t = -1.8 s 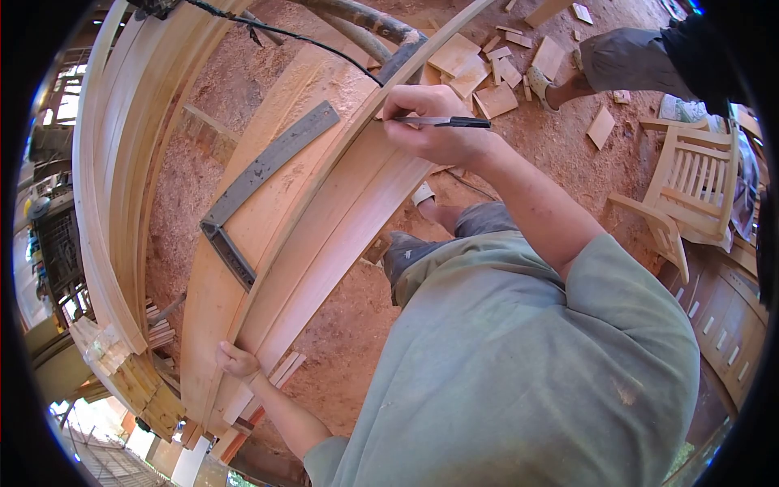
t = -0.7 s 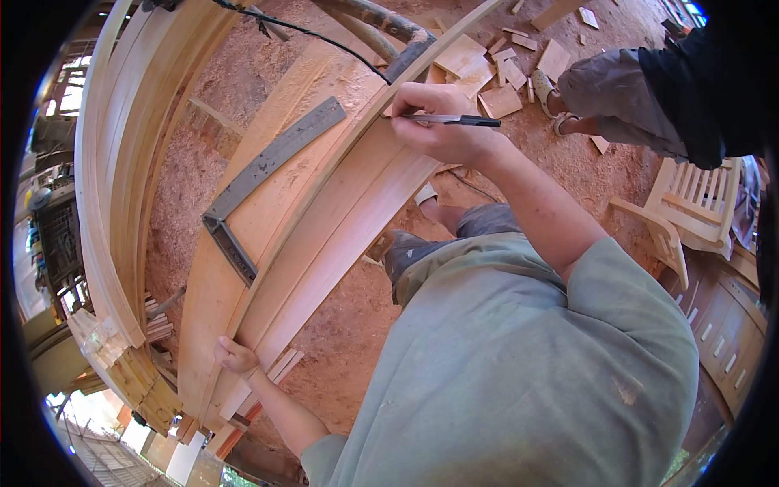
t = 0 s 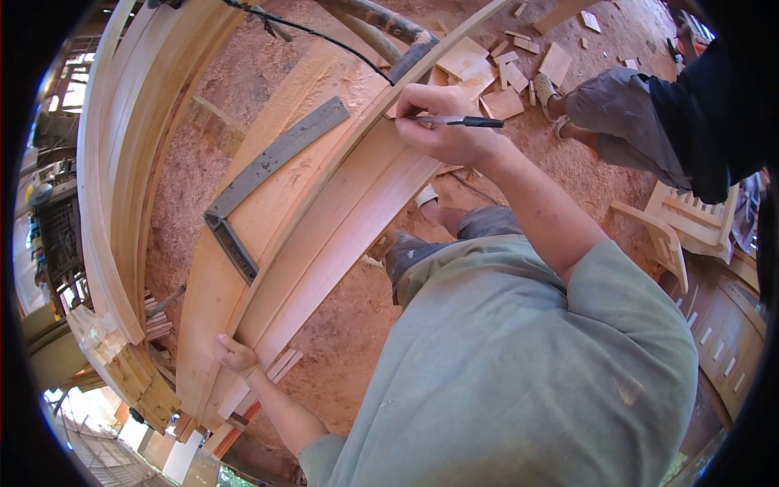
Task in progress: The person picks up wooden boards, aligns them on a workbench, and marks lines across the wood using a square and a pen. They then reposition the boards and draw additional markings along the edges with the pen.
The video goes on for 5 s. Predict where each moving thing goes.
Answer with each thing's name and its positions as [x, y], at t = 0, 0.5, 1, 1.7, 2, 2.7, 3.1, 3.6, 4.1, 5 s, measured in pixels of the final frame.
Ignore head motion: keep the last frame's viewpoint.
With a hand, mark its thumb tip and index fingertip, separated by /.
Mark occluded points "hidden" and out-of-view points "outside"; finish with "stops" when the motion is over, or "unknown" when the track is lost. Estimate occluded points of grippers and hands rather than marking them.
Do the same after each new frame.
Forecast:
black and clear ballpoint pen: [448, 121] [443, 148] [430, 137] [427, 137] [426, 139] [428, 138] [426, 138] [429, 138] [432, 171] [303, 356]
long thin wooden strip: [290, 231] [289, 228] [290, 235] [290, 239] [288, 239] [289, 239] [289, 239] [289, 239] [288, 240] [260, 282]
right hand: [403, 121]/[406, 115] [396, 143]/[397, 135] [383, 144]/[385, 137] [382, 142]/[386, 137] [383, 142]/[388, 137] [385, 142]/[391, 137] [383, 142]/[388, 136] [384, 143]/[389, 137] [383, 156]/[384, 150] [276, 361]/[269, 347]

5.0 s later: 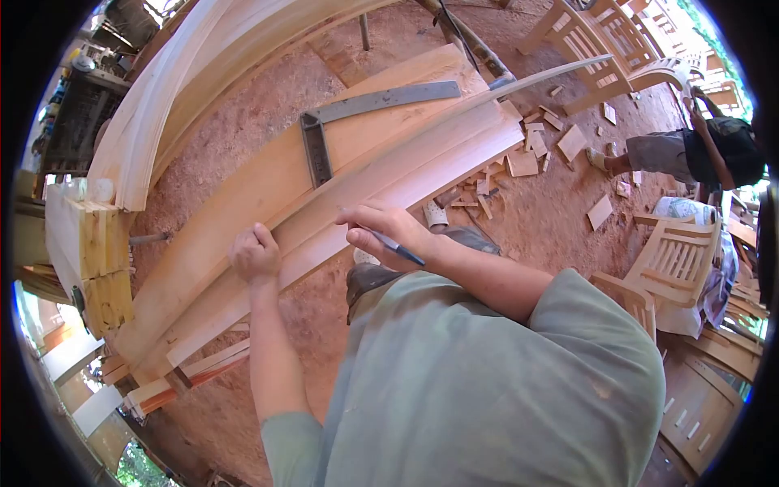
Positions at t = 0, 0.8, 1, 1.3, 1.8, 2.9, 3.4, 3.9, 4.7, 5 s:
black and clear ballpoint pen: [385, 240] [419, 213] [400, 191] [389, 187] stops
long thin wooden strip: [319, 198] [311, 195] [308, 199] [306, 202] stops
right hand: [350, 239]/[347, 225] [388, 211]/[387, 202] [370, 192]/[372, 186] [361, 191]/[365, 184] stops

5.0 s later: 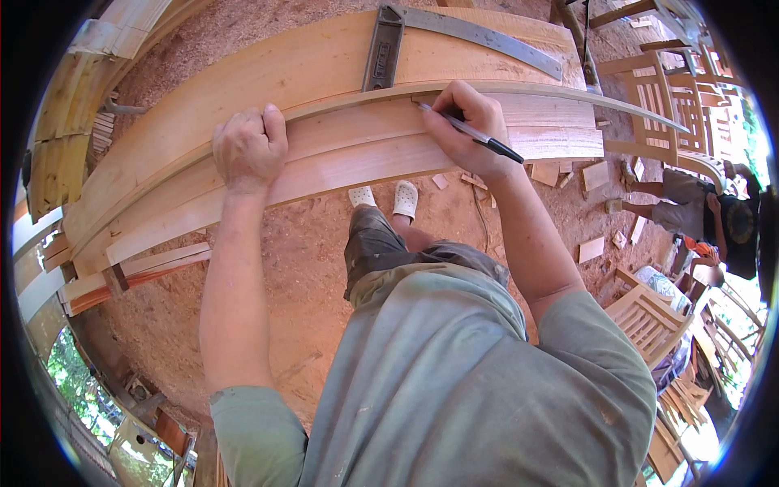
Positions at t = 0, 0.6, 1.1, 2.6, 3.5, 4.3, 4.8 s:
black and clear ballpoint pen: [470, 131] [436, 136] [429, 137] [430, 136] [523, 139] [303, 126] [331, 123]
long thin wooden strip: [340, 103] [336, 106] [334, 107] [333, 106] [332, 110] [213, 148] [221, 140]
right hand: [431, 114]/[444, 113] [395, 121]/[406, 118] [390, 121]/[400, 117] [388, 120]/[400, 117] [485, 92]/[480, 78] [277, 112]/[278, 91] [313, 120]/[312, 100]

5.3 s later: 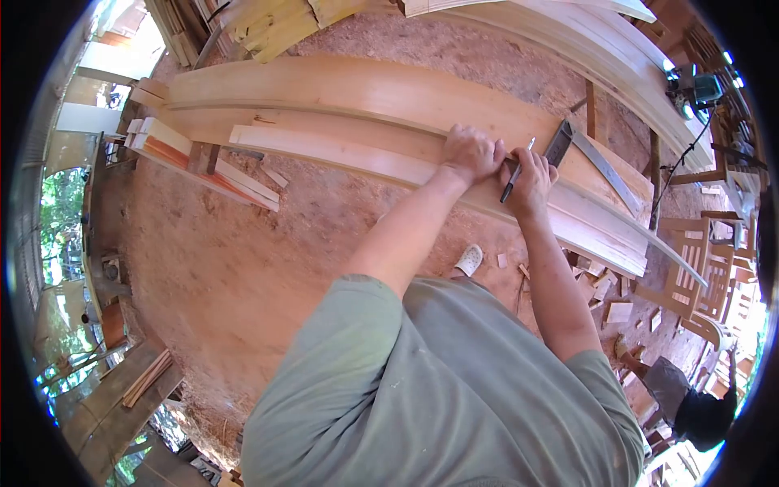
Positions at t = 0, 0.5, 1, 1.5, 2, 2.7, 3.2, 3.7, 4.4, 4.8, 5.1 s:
black and clear ballpoint pen: [515, 174] [518, 174] [522, 175] [525, 181] [523, 179] [523, 187] [438, 168] [432, 163] [490, 153] [482, 155] [473, 156]
long thin wooden strip: [432, 131] [439, 136] [429, 132] [426, 130] [424, 128] [436, 133] [431, 132] [427, 131] [423, 128] [450, 139] [454, 141]
left hand: [501, 144]/[485, 152] [453, 126]/[445, 128] [361, 99]/[352, 111] [364, 102]/[353, 117] [359, 103]/[354, 114] [358, 104]/[352, 113] [357, 105]/[350, 116] [355, 105]/[347, 116] [357, 105]/[348, 115] [354, 104]/[346, 114] [350, 104]/[342, 113]
right hand: [506, 166]/[514, 156] [503, 165]/[515, 155] [507, 164]/[518, 156] [510, 163]/[521, 156] [507, 161]/[520, 156] [510, 160]/[525, 144] [417, 147]/[422, 142] [415, 143]/[421, 141] [475, 122]/[483, 127] [457, 150]/[476, 148] [456, 147]/[476, 154]

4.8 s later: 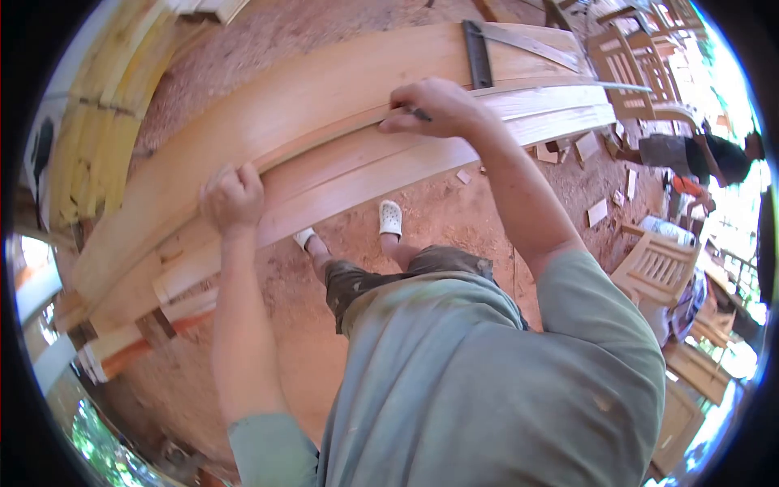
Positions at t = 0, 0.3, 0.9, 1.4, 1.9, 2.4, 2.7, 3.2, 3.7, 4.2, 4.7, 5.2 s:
black and clear ballpoint pen: [416, 113] [410, 122] [394, 129] [384, 124] [386, 120] [389, 112] [395, 109] [389, 116] [391, 115] [389, 116] [391, 115] [428, 104]
long thin wooden strip: [371, 121] [374, 119] [373, 116] [374, 112] [375, 112] [382, 109] [385, 108] [379, 112] [382, 109] [379, 111] [375, 114] [352, 126]
left hand: [240, 164]/[240, 181] [235, 168]/[235, 183] [227, 172]/[228, 188] [226, 173]/[227, 188] [225, 174]/[226, 189] [227, 172]/[229, 186] [230, 170]/[231, 182] [227, 175]/[229, 187] [224, 176]/[226, 189] [224, 175]/[227, 188] [228, 172]/[228, 186] [243, 164]/[243, 177]
right hand: [388, 128]/[403, 110] [387, 126]/[409, 117] [383, 136]/[404, 120] [388, 130]/[400, 116] [393, 130]/[399, 114] [397, 129]/[398, 117] [402, 127]/[398, 115] [399, 122]/[398, 118] [408, 119]/[402, 119] [410, 120]/[402, 118] [402, 126]/[402, 119] [410, 119]/[406, 108]

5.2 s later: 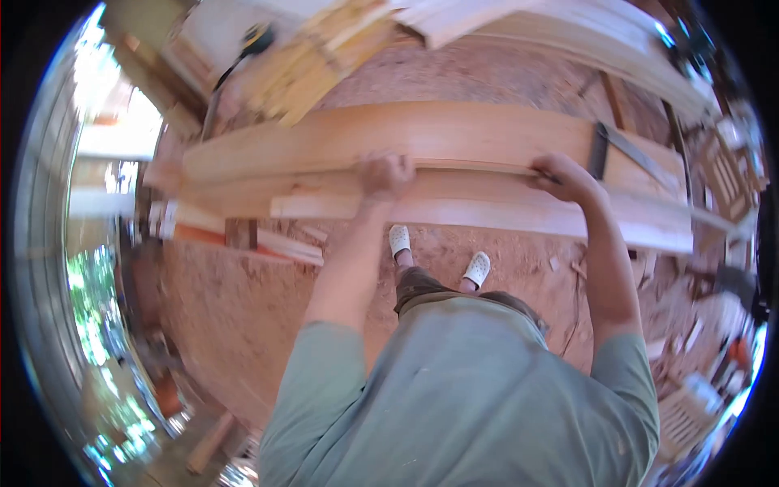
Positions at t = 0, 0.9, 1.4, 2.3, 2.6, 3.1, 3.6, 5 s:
black and clear ballpoint pen: [550, 178] [537, 176] [515, 174] [505, 163] [512, 169] [517, 173] stops
long thin wooden strip: [493, 169] [514, 173] [507, 167] [505, 159] [505, 161] [507, 168] stops
left hand: [404, 155]/[397, 164] [405, 153]/[395, 163] [387, 154]/[380, 165] [382, 149]/[370, 160] [390, 151]/[377, 162] [381, 153]/[374, 165] stops
right hand: [534, 184]/[534, 174] [528, 184]/[531, 175] [527, 184]/[527, 180] [517, 178]/[513, 172] [525, 182]/[522, 177] [530, 183]/[526, 179] stops

